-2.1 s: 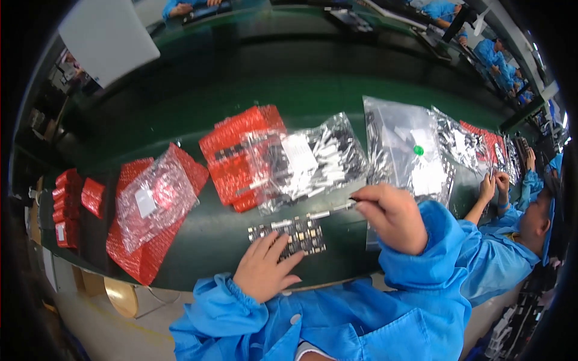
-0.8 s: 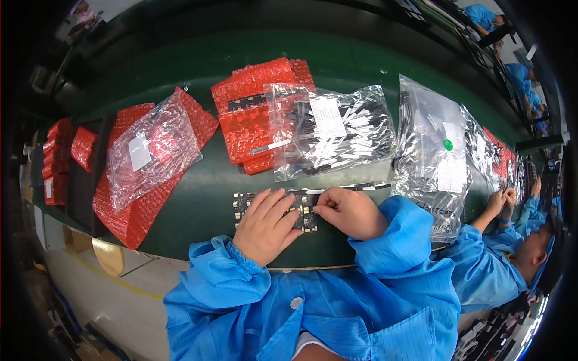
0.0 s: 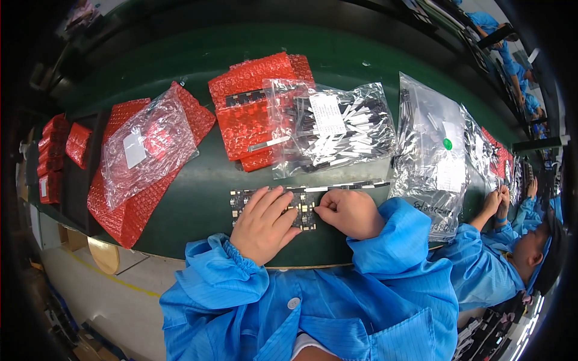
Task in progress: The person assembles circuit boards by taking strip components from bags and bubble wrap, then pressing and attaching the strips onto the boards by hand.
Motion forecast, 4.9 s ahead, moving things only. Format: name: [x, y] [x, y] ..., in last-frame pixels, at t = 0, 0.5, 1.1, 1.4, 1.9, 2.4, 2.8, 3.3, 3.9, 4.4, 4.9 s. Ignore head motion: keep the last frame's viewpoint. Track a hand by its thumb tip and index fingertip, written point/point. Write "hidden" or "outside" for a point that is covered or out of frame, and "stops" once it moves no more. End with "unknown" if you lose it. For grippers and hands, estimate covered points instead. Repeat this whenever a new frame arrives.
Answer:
black and white flex strip: [286, 139] [286, 139] [286, 139] [286, 139] [287, 137] [195, 175] [307, 257] [329, 232] [324, 210] stops
left hand: [293, 231]/[292, 211] [301, 235]/[307, 215] [304, 234]/[310, 216] [306, 236]/[310, 218] [250, 144]/[242, 134] [132, 218]/[112, 200] [289, 265]/[294, 257] [282, 247]/[283, 231] [290, 230]/[293, 218] [289, 229]/[292, 217] unknown
right hand: [319, 210]/[325, 207] [319, 209]/[324, 206] [319, 210]/[325, 207] [319, 212]/[325, 210] [319, 214]/[326, 210] [321, 221]/[326, 207] [316, 268]/[316, 247] [333, 239]/[335, 231] [309, 212]/[314, 210] stops

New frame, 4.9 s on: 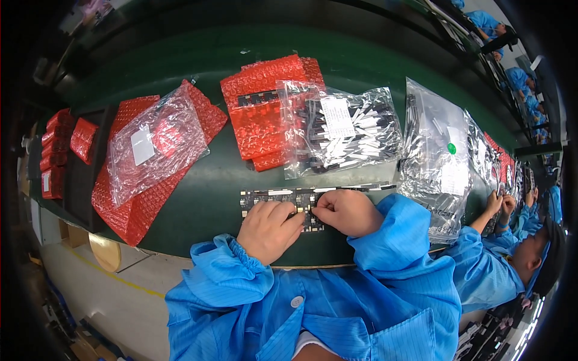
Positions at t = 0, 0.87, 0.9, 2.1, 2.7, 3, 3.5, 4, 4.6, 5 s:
black and white flex strip: hidden hidden hidden hidden hidden hidden [310, 152] [181, 191] [250, 227] [304, 249]
right hand: [316, 212]/[321, 211] [316, 212]/[320, 211] [315, 212]/[321, 211] [313, 212]/[318, 209] [312, 213]/[316, 211] [311, 214]/[315, 212] [313, 214]/[318, 210] [313, 209]/[318, 205] [345, 204]/[350, 189] [313, 255]/[311, 241]

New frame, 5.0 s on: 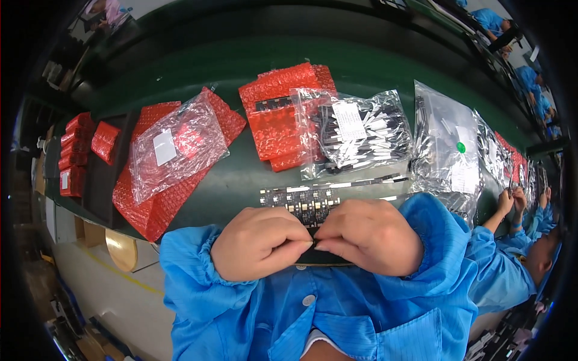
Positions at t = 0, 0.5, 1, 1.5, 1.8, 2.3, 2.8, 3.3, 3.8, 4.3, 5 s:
black and white flex strip: [314, 240] [333, 207] [333, 207] [333, 208] [331, 209] [331, 211] hidden hidden hidden hidden hidden
black and white flex strip: hidden hidden hidden hidden hidden hidden hidden hidden [316, 136] [238, 177] [321, 204]
left hand: [303, 248]/[302, 243] [305, 226]/[306, 216] [305, 226]/[306, 216] [304, 227]/[310, 215] [305, 227]/[311, 215] [305, 229]/[310, 216] [295, 202]/[294, 190] [300, 157]/[306, 147] [304, 142]/[294, 141] [190, 207]/[194, 204] [296, 221]/[295, 210]
right hand: [323, 247]/[322, 233] [320, 210]/[325, 207] [319, 209]/[324, 206] [320, 209]/[324, 206] [320, 210]/[324, 207] [319, 211]/[325, 209] [318, 211]/[322, 210] [316, 223]/[325, 214] [318, 227]/[321, 214] [335, 221]/[332, 204] [310, 205]/[314, 199]

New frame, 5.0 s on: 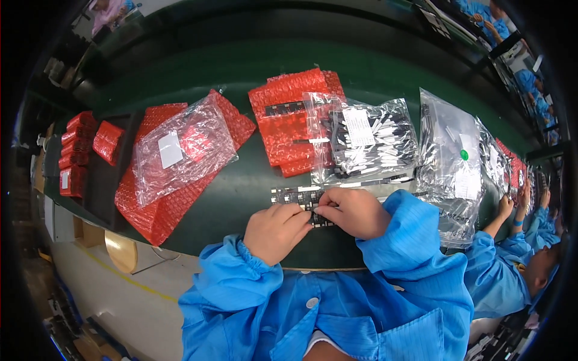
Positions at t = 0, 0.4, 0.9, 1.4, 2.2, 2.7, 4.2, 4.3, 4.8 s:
black and white flex strip: [329, 140] [329, 140] [329, 140] [329, 140] [329, 140] [329, 140] [324, 143] [317, 141] [275, 228]
left hand: [305, 226]/[305, 215] [307, 229]/[305, 221] [306, 230]/[305, 220] [306, 230]/[306, 219] [306, 230]/[305, 219] [305, 230]/[307, 216] [289, 143]/[285, 141] [277, 140]/[274, 137] [234, 271]/[228, 259]

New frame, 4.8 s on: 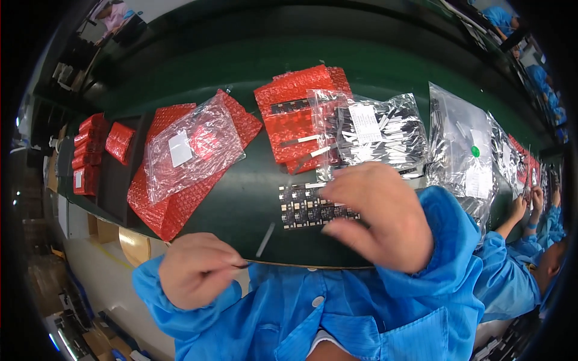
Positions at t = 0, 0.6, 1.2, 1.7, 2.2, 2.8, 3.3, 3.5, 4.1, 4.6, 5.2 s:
black and white flex strip: [273, 226] [327, 206] [327, 207] [327, 207] [327, 208] [326, 208] [322, 210] [321, 209] hidden hidden hidden
black and white flex strip: [329, 148] [329, 148] [329, 148] [329, 148] [329, 148] [329, 148] [329, 148] [329, 148] [288, 151] [310, 205] [318, 200]
black and white flex strip: [318, 137] [318, 137] [318, 137] [318, 137] [318, 137] [318, 137] [318, 137] [318, 137] [273, 134] [278, 130] [278, 130]
left hand: [233, 267]/[226, 256] [299, 220]/[298, 211] [300, 219]/[297, 211] [299, 219]/[298, 211] [297, 221]/[302, 213] [295, 223]/[302, 214] [295, 222]/[300, 215] [296, 221]/[301, 212] [239, 162]/[240, 148] [247, 255]/[247, 253] [282, 229]/[282, 218]
right hand: [326, 231]/[324, 201] [313, 209]/[317, 200] [311, 208]/[319, 206] [312, 207]/[319, 206] [312, 207]/[320, 206] [311, 207]/[318, 206] [310, 208]/[315, 207] [310, 207]/[315, 206] [308, 209]/[314, 207] [370, 182]/[373, 174] [309, 204]/[313, 198]

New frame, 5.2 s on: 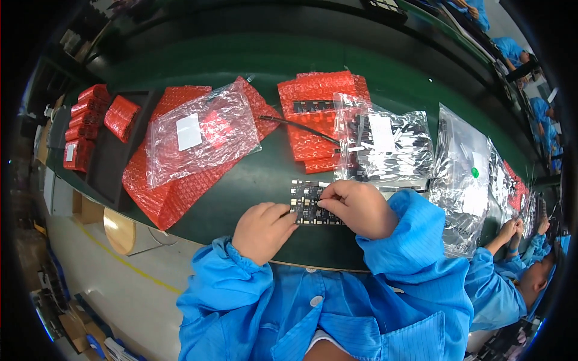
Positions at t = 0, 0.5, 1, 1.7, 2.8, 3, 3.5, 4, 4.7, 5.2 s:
black circuit board panel: [323, 204] [324, 210] [324, 211] [325, 211] [323, 211] [322, 212] [324, 210] [320, 214] [511, 213] [525, 205]
black and white flex strip: [332, 201] [325, 210] [326, 212] [326, 212] [323, 213] [322, 214] hidden hidden hidden hidden
black and white flex strip: [302, 127] [302, 127] [302, 127] [302, 127] [302, 127] [302, 127] [302, 127] [307, 132] [268, 145] [314, 154]
left hand: [291, 227]/[294, 215] [298, 230]/[299, 220] [297, 230]/[301, 219] [298, 228]/[303, 217] [296, 227]/[302, 218] [295, 228]/[302, 218] [283, 192]/[284, 178] [269, 133]/[288, 116] [243, 120]/[256, 107] [285, 146]/[298, 134]
right hand: [324, 204]/[327, 199] [311, 211]/[316, 208] [313, 212]/[318, 208] [314, 212]/[317, 209] [312, 210]/[316, 210] [310, 210]/[315, 210] [341, 212]/[343, 191] [333, 226]/[331, 188] [514, 219]/[512, 220] [518, 217]/[517, 209]

